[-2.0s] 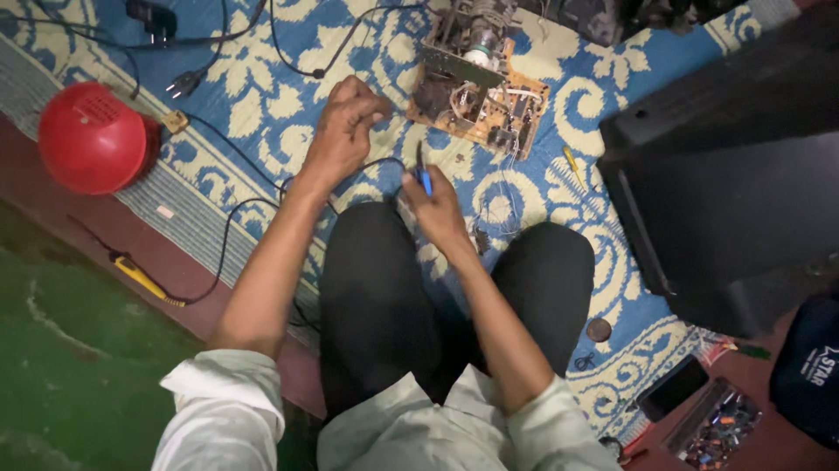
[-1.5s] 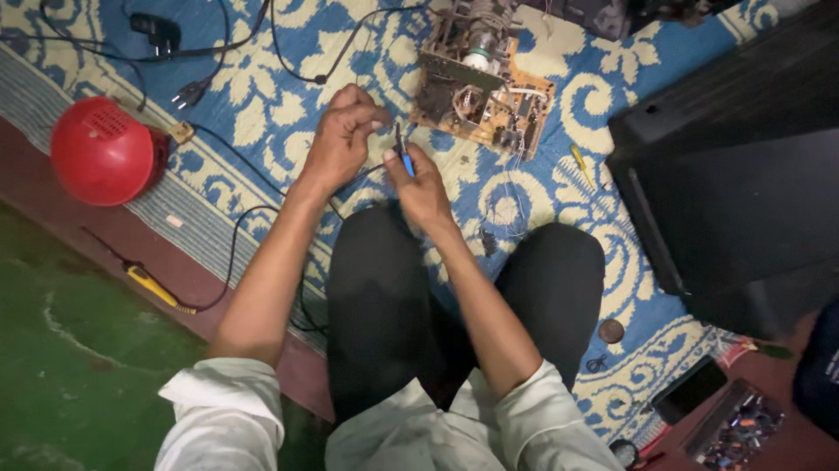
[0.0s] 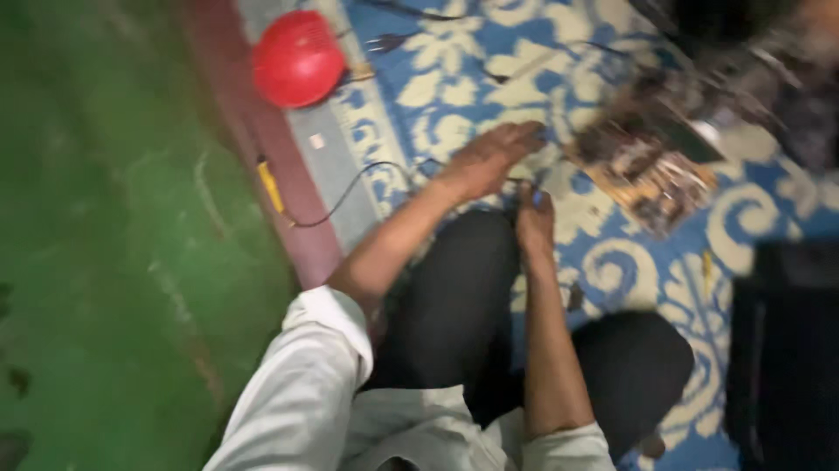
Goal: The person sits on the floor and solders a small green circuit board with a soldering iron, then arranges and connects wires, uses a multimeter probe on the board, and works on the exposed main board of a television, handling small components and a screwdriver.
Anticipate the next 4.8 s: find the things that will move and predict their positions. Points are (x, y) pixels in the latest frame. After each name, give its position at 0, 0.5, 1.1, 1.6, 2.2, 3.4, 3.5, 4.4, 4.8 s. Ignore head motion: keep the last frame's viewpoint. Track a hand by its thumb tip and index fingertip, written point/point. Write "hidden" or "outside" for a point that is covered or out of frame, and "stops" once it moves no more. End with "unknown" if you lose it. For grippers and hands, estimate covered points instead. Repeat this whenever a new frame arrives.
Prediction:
blue-handled wire cutters: (536, 196) (529, 203) (522, 210) (522, 210) (522, 210) (522, 210) (522, 210) (562, 249) (548, 202)
red round extension socket: (299, 59) (299, 59) (300, 42) (306, 44) (304, 40) (327, 67) (307, 66) stops
beige power plug: (361, 72) (361, 72) (359, 60) (351, 49) (343, 42) (355, 46) stops
left hand: (520, 162)/(553, 133) (346, 84)/(265, 18) (348, 100)/outside (343, 111)/outside (346, 111)/outside (349, 95)/(343, 55) unknown
right hand: (523, 169)/(521, 177) (514, 185)/(542, 175) (359, 52)/(356, 30) (360, 43)/(350, 33) (344, 40)/(329, 18) (543, 259)/(550, 258) (529, 247)/(542, 245) (552, 247)/(544, 239) (540, 192)/(525, 199)

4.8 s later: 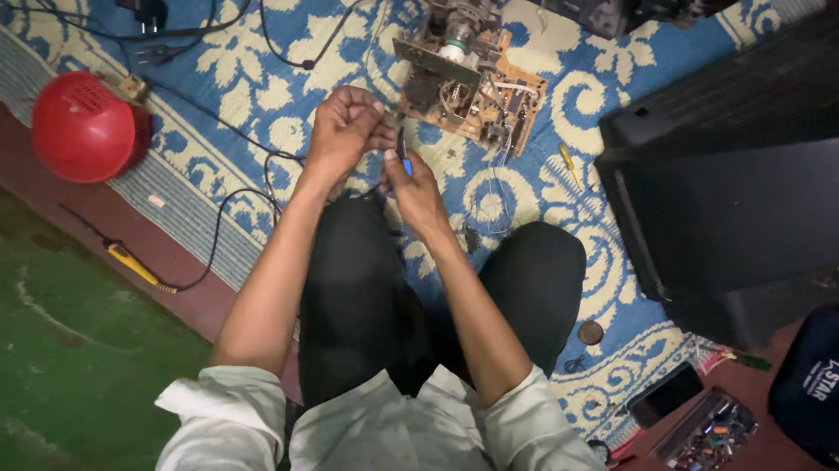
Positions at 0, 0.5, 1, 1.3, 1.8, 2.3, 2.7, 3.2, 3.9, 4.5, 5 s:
blue-handled wire cutters: (404, 158) (404, 154) (402, 154) (411, 144) (401, 143) (400, 141) (407, 142) (411, 136) (413, 146) (411, 150) (416, 128)
left hand: (383, 97)/(383, 99) (385, 101)/(380, 101) (379, 130)/(387, 114) (382, 130)/(397, 106) (376, 132)/(393, 111) (384, 117)/(392, 110) (390, 114)/(396, 104) (394, 100)/(402, 86) (398, 120)/(408, 110) (395, 126)/(402, 110) (409, 105)/(420, 95)
right hand: (389, 153)/(383, 164) (388, 146)/(383, 147) (389, 147)/(393, 145) (395, 136)/(394, 138) (384, 142)/(383, 153) (391, 132)/(384, 128) (393, 131)/(391, 124) (397, 122)/(393, 111) (395, 139)/(388, 135) (395, 144)/(388, 145) (402, 116)/(395, 117)

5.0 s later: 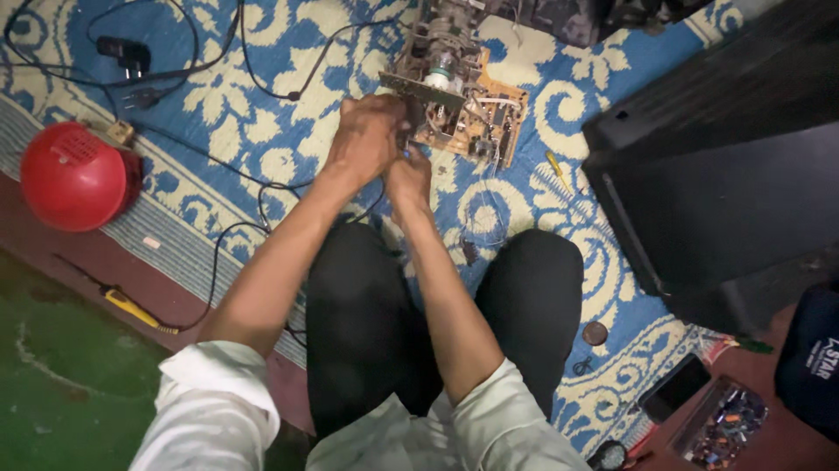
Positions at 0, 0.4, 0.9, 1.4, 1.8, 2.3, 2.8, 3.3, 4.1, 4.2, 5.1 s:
blue-handled wire cutters: (405, 148) (406, 149) (418, 148) (409, 211) (428, 227) (430, 214) (419, 177) (411, 164) (409, 152) (417, 153) (401, 152)
thin gray wire: (359, 77) (358, 72) hidden hidden hidden hidden hidden (353, 60) (355, 55) (354, 56) (351, 65)
left hand: (397, 127)/(407, 117) (397, 121)/(411, 113) (375, 111)/(384, 98) (374, 136)/(380, 125) (370, 139)/(377, 129) (363, 147)/(382, 136) (377, 134)/(386, 127) (381, 129)/(390, 123) (376, 127)/(390, 114) (373, 127)/(384, 109) (373, 125)/(381, 119)
right hand: (391, 138)/(384, 139) (393, 137)/(389, 139) (420, 131)/(417, 127) (398, 211)/(395, 212) (418, 230)/(434, 220) (417, 231)/(443, 200) (409, 184)/(407, 167) (398, 158)/(409, 138) (398, 144)/(405, 127) (402, 142)/(410, 127) (389, 147)/(397, 126)

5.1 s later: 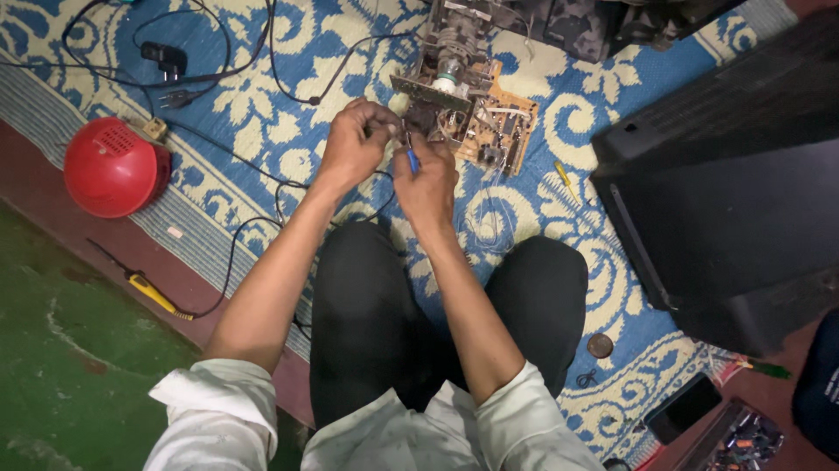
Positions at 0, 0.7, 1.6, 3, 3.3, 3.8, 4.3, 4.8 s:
blue-handled wire cutters: (412, 156) (419, 154) (402, 151) (395, 138) (393, 139) (402, 145) (413, 218) (419, 243)
left hand: (387, 129)/(394, 124) (381, 129)/(392, 107) (382, 128)/(386, 123) (373, 108)/(379, 104) (371, 106)/(379, 104) (372, 121)/(386, 102) (370, 130)/(371, 124) (379, 133)/(386, 130)
right hand: (400, 150)/(410, 130) (404, 146)/(416, 126) (390, 149)/(403, 125) (386, 131)/(394, 105) (383, 135)/(392, 108) (392, 141)/(404, 114) (409, 215)/(416, 194) (402, 152)/(401, 140)

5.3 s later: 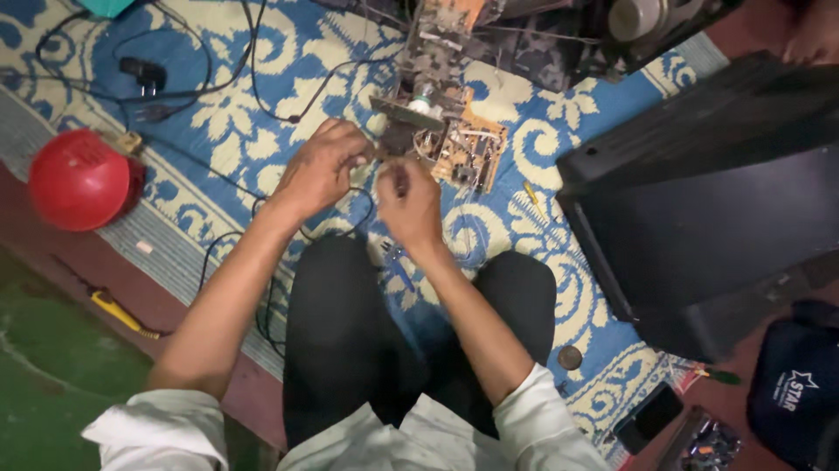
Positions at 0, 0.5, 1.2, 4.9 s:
left hand: (355, 162)/(367, 152) (361, 163)/(368, 153) (349, 166)/(364, 159) (316, 122)/(306, 120)
right hand: (382, 175)/(383, 169) (383, 169)/(378, 178) (381, 176)/(379, 181) (574, 363)/(592, 355)

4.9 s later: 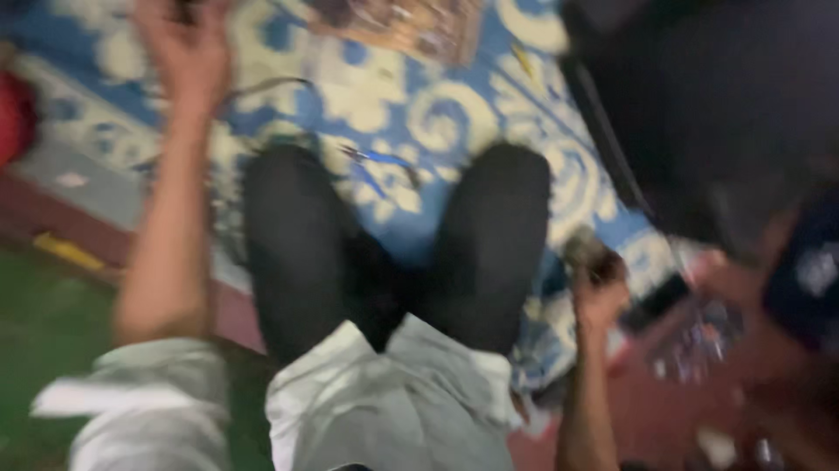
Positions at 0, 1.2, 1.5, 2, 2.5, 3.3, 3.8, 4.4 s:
small round flux tin: (583, 251) outside outside outside outside (586, 199) (509, 232) hidden
left hand: outside outside outside outside outside outside outside (72, 227)/(64, 226)
right hand: (581, 254)/(601, 245) (266, 31)/outside (258, 31)/outside (262, 29)/outside (267, 36)/outside (574, 185)/(595, 187) (340, 140)/(335, 124) (483, 130)/(483, 118)

